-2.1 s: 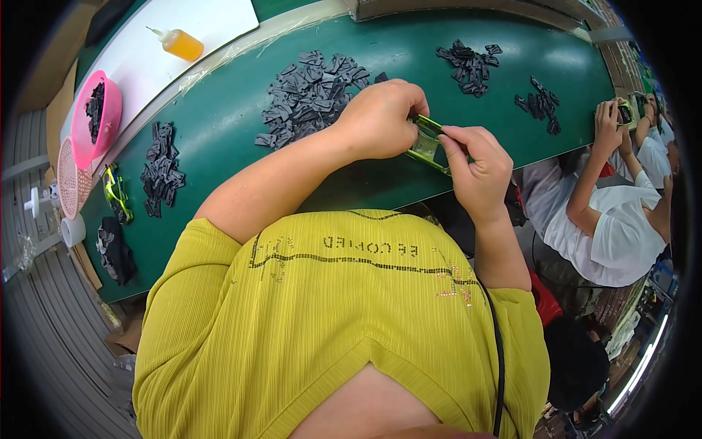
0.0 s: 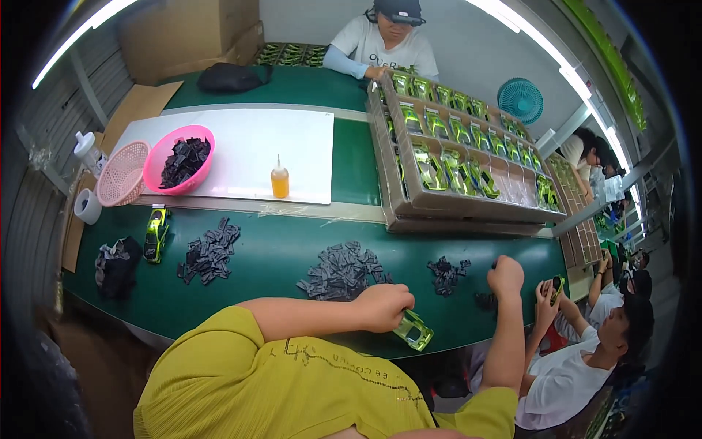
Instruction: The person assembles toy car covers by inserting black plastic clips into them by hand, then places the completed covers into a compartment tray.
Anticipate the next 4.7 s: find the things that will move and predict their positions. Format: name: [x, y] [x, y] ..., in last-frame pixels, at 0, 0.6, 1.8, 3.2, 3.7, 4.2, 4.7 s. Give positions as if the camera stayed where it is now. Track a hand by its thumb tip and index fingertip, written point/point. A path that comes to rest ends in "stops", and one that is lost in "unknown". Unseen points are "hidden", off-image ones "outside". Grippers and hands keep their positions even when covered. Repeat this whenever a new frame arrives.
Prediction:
black plastic clip: hidden hidden hidden [478, 297] [419, 307] [409, 316] [408, 317]
left hand: [401, 311]/[407, 308] [398, 304]/[404, 297] [393, 306]/[397, 299] [402, 305]/[409, 293] [415, 311]/[411, 302] [396, 316]/[403, 307] [398, 317]/[403, 308]
right hand: [497, 266]/[497, 260] [432, 305]/[433, 299] [485, 298]/[487, 296] [474, 302]/[475, 291] [423, 316]/[423, 304] [421, 327]/[422, 322] [419, 324]/[420, 321]

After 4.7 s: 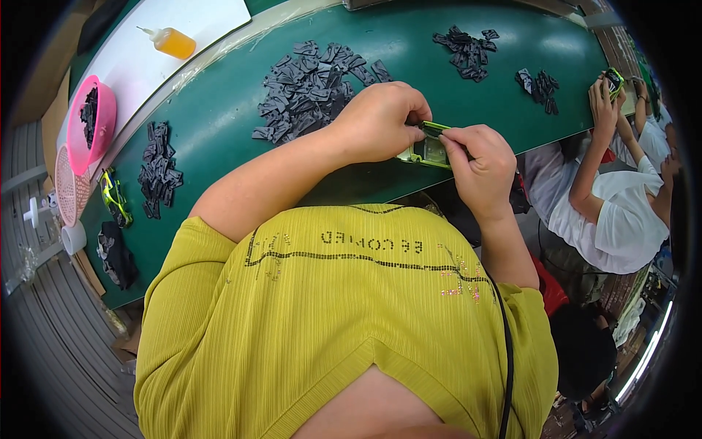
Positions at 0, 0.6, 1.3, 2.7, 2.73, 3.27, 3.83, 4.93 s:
lime green toy car cover: [428, 148] [428, 143] [432, 152] [425, 149] [423, 148] [422, 158] [431, 141] [432, 118]
left hand: [418, 134]/[420, 119] [420, 131]/[421, 117] [419, 133]/[412, 130] [414, 134]/[413, 125] [413, 134]/[412, 126] [409, 141]/[402, 135] [421, 135]/[416, 116] [414, 130]/[437, 93]
right hand: [450, 139]/[451, 135] [447, 134]/[449, 128] [445, 142]/[451, 138] [441, 141]/[447, 134] [440, 141]/[447, 135] [432, 149]/[443, 144] [470, 86]/[473, 87] [444, 130]/[439, 125]

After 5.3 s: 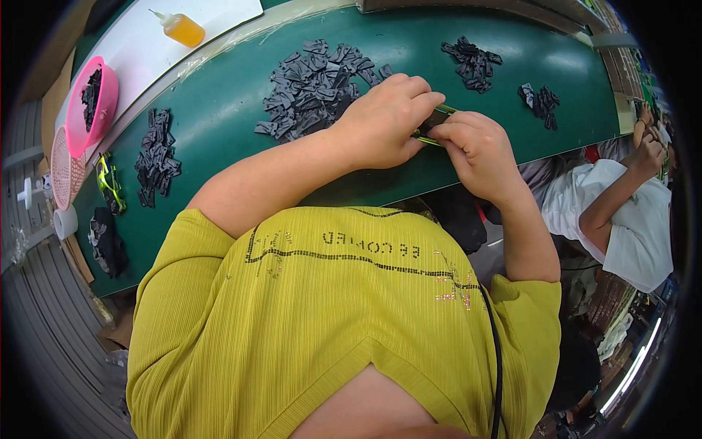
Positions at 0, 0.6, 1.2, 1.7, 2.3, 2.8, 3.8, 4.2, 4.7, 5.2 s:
black plastic clip: hidden hidden hidden hidden hidden [459, 117] [483, 109] [470, 106] [437, 108] [432, 105]
left hand: [419, 138]/[441, 101] [417, 137]/[418, 131] [417, 139]/[415, 132] unknown
right hand: [446, 138]/[438, 135] [441, 148]/[444, 139] [452, 125]/[460, 121] [444, 130]/[455, 124] [443, 128]/[451, 121] [455, 121]/[465, 121] [487, 113]/[489, 106] [481, 113]/[483, 107] [454, 117]/[455, 112] [448, 112]/[450, 109]

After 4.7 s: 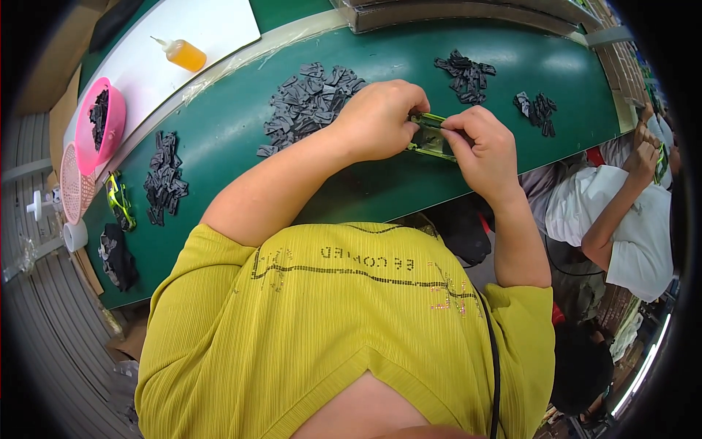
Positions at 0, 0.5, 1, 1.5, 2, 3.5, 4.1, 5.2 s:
left hand: [411, 124]/[419, 114] [417, 125]/[418, 108] [417, 120]/[415, 107] [416, 119]/[417, 112] [414, 124]/[412, 116] [415, 130]/[417, 122] [408, 157]/[434, 124] [420, 148]/[421, 140]
right hand: [450, 131]/[450, 126] [444, 126]/[446, 123] [445, 118]/[449, 113] [443, 124]/[450, 123] [441, 127]/[447, 124] [440, 138]/[445, 130] [439, 151]/[437, 150] [441, 161]/[441, 153]

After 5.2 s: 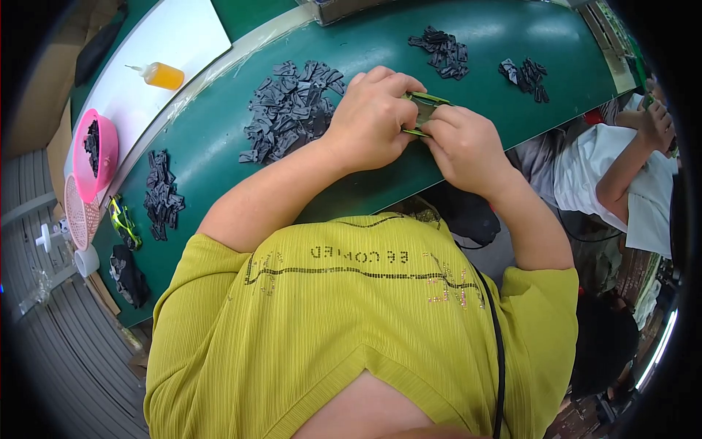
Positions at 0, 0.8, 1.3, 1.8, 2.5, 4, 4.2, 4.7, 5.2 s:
lime green toy car cover: [423, 114] [427, 113] [432, 124] [430, 138] [422, 143] [425, 146] [424, 147] [421, 152] [422, 141]
left hand: [407, 133]/[405, 124] [412, 135]/[418, 122] [421, 131]/[406, 123] [419, 83]/[433, 93] [414, 76]/[428, 89] [415, 82]/[422, 89] [417, 85]/[422, 92] [412, 75]/[427, 82] [414, 81]/[418, 85]
right hand: [430, 143]/[429, 135] [443, 128]/[439, 124] [441, 122]/[436, 105] [441, 111]/[440, 99] [438, 113]/[447, 99] [440, 105]/[444, 100] [437, 112]/[440, 106] [457, 116]/[460, 106] [433, 101]/[434, 94]

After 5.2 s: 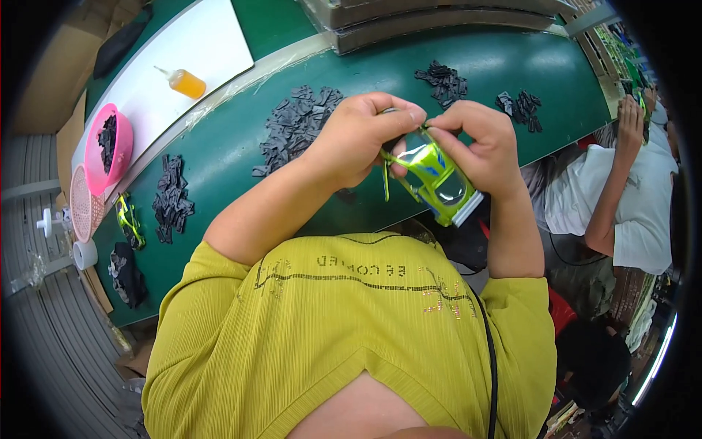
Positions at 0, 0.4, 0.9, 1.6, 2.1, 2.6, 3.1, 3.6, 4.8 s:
lime green toy car cover: [423, 167] [388, 69] [336, 33] [260, 25] [240, 24] [256, 23] [271, 22] [286, 18] [288, 24]
left hand: [420, 112]/[423, 116] [347, 42]/[352, 42] [262, 17]/[254, 37] [172, 24]/[178, 42] [169, 22]/[175, 42] [192, 11]/[204, 32] [216, 7]/[229, 26] [217, 12]/[224, 25] [225, 8]/[235, 28]
right hand: [435, 131]/[436, 125] [433, 119]/[452, 106] [333, 105]/[344, 89] [310, 57]/[284, 83] [277, 69]/[271, 83] [289, 91]/[301, 80] [284, 71]/[285, 62] [338, 51]/[321, 71] [313, 90]/[329, 77]

